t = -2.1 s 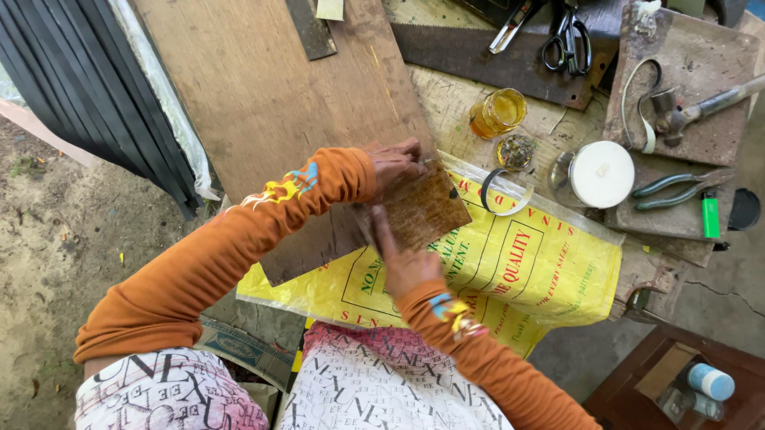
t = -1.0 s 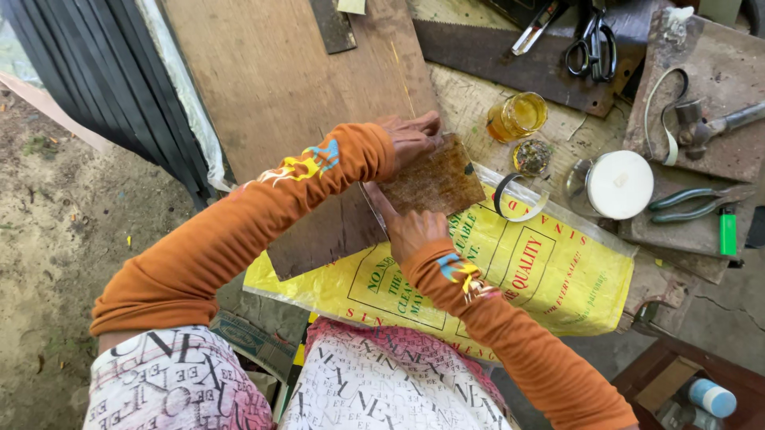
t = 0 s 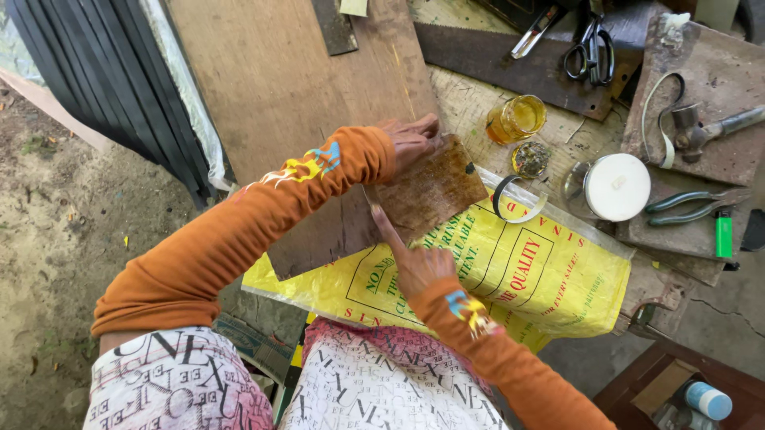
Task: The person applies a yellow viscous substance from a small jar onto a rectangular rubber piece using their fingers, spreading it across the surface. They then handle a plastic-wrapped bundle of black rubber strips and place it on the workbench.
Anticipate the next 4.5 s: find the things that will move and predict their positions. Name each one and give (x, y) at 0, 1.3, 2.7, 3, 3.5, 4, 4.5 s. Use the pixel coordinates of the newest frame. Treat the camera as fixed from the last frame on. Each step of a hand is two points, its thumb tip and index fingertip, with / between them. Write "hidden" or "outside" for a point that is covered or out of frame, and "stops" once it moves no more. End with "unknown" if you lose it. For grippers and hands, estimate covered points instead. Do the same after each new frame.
rectangular brown rubber piece: (428, 190) (430, 184) (430, 189) (427, 190) (427, 205) stops
left hand: (399, 171)/(418, 153) (402, 162)/(455, 149) (392, 181)/(449, 153) (395, 179)/(454, 152) (402, 183)/(446, 168) (392, 190)/(438, 162) (398, 183)/(429, 167)
right hand: (412, 264)/(382, 211) (544, 151)/(536, 137) (480, 261)/(475, 205) (422, 288)/(401, 244) (567, 165)/(538, 124) (586, 149)/(547, 133) (458, 233)/(464, 167)

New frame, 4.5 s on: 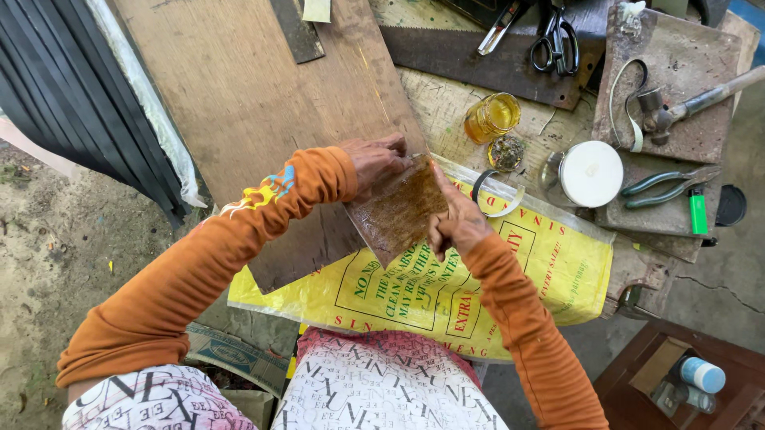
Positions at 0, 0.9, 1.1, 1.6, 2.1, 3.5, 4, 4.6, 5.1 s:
left hand: (370, 192)/(400, 173) (381, 182)/(387, 173) (382, 189)/(391, 172) (372, 187)/(386, 173) (370, 192)/(396, 166) (377, 186)/(393, 172) (365, 189)/(406, 157) (365, 186)/(414, 159) (364, 184)/(411, 164)
right hand: (433, 236)/(433, 170) (391, 269)/(363, 208) (430, 232)/(426, 167) (440, 235)/(422, 169) (397, 256)/(375, 199) (428, 240)/(399, 186) (518, 159)/(494, 126) (539, 148)/(503, 138) (380, 241)/(373, 210)

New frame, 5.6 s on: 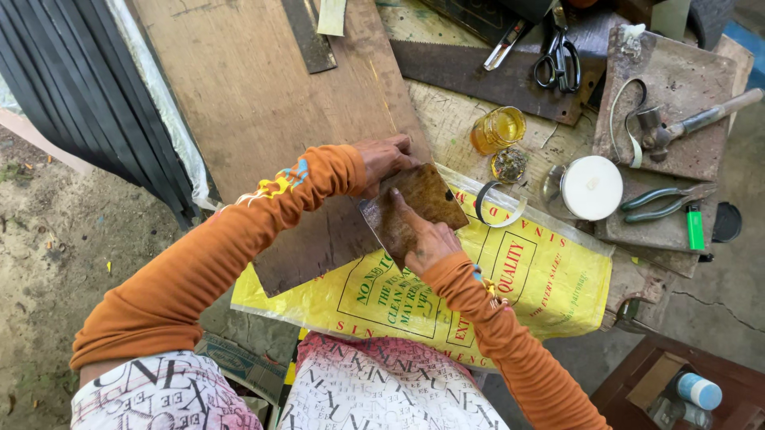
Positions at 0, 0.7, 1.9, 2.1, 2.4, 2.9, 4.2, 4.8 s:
right hand: (432, 238)/(411, 178) (392, 268)/(353, 223) (433, 229)/(420, 174) (441, 221)/(433, 165) (431, 226)/(414, 174) (393, 257)/(371, 209) (546, 148)/(514, 134) (451, 222)/(441, 172)

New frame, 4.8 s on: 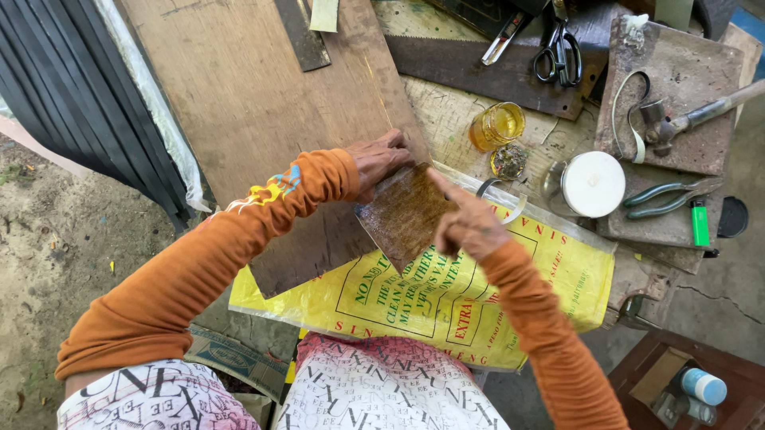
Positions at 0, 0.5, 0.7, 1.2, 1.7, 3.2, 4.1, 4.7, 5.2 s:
rectangular brown rubber piece: (409, 215) (407, 211) (404, 211) (406, 210) (405, 212) (406, 215) (384, 199) (381, 196) (372, 197)
left hand: (372, 189)/(409, 159) (368, 192)/(411, 162) (371, 192)/(411, 163) (376, 196)/(405, 164) (370, 198)/(405, 164) (376, 183)/(374, 166) (365, 161)/(372, 153) (369, 156)/(369, 153) (372, 161)/(375, 153)
right hand: (448, 225)/(437, 174) (392, 263)/(357, 210) (383, 277)/(347, 221) (387, 276)/(363, 212) (380, 266)/(351, 211) (436, 261)/(413, 202) (431, 223)/(408, 166) (446, 219)/(422, 162) (460, 263)/(426, 224)

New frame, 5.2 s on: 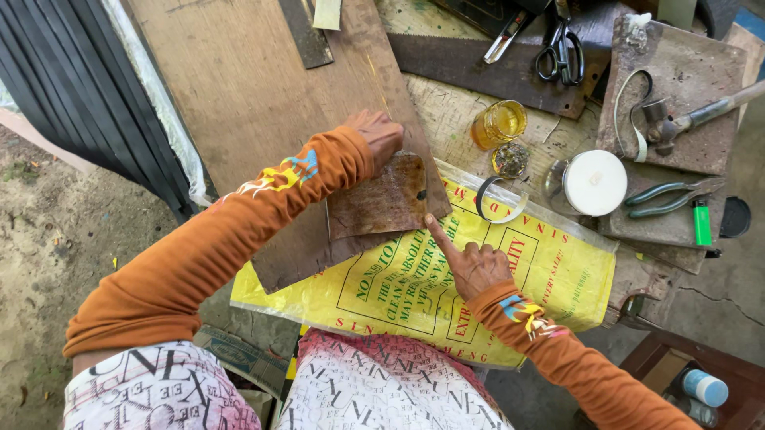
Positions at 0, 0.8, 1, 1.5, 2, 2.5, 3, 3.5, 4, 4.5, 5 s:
rectangular brown rubber piece: (378, 196) (383, 194) (385, 193) (392, 198) (409, 198) (402, 194) (410, 175) (403, 160) (408, 160) (408, 165) (414, 175)
left hand: (379, 160)/(382, 152) (400, 146)/(399, 144) (401, 151)/(401, 150) (409, 158)/(405, 155) (438, 165)/(446, 158) (416, 150)/(421, 148) (375, 187)/(391, 142) (367, 193)/(377, 127) (370, 196)/(379, 131) (370, 197)/(383, 132) (373, 200)/(395, 137)
right hand: (465, 263)/(432, 223) (522, 156)/(504, 130) (519, 166)/(498, 132) (540, 146)/(512, 137) (466, 252)/(448, 196) (454, 269)/(432, 246) (450, 263)/(441, 201) (438, 259)/(413, 214) (433, 258)/(407, 208) (501, 182)/(480, 173) (539, 148)/(521, 142)

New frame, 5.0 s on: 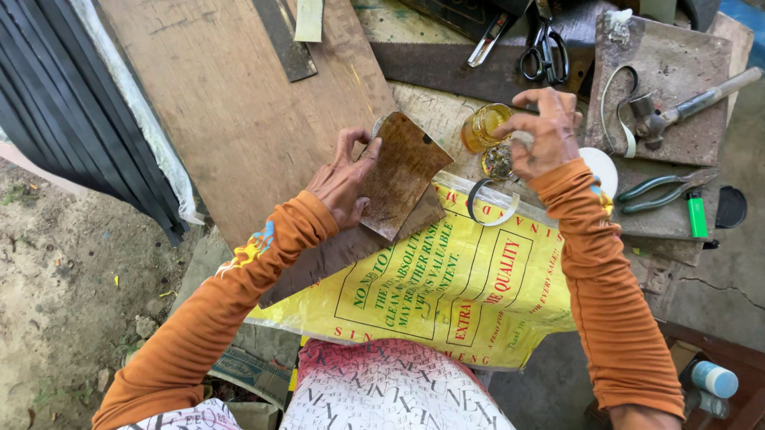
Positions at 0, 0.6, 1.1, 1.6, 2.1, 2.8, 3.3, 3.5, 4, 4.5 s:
rectangular brown rubber piece: (400, 174) (401, 180) (399, 181) (402, 177) (404, 174) (405, 178) (385, 184) (385, 181) (451, 33) (438, 48)
left hand: (361, 202)/(378, 138) (359, 205)/(379, 140) (359, 207)/(378, 143) (361, 202)/(378, 138) (365, 202)/(378, 136) (362, 202)/(387, 141) (345, 204)/(373, 135) (343, 200)/(357, 125) (328, 160)/(295, 101) (325, 160)/(300, 110)
right hand: (524, 141)/(505, 136) (427, 275)/(399, 233) (425, 286)/(391, 240) (505, 161)/(501, 138) (506, 156)/(510, 139) (443, 248)/(437, 243) (430, 150)/(418, 89) (422, 146)/(409, 89) (502, 28)/outside (489, 42)/outside

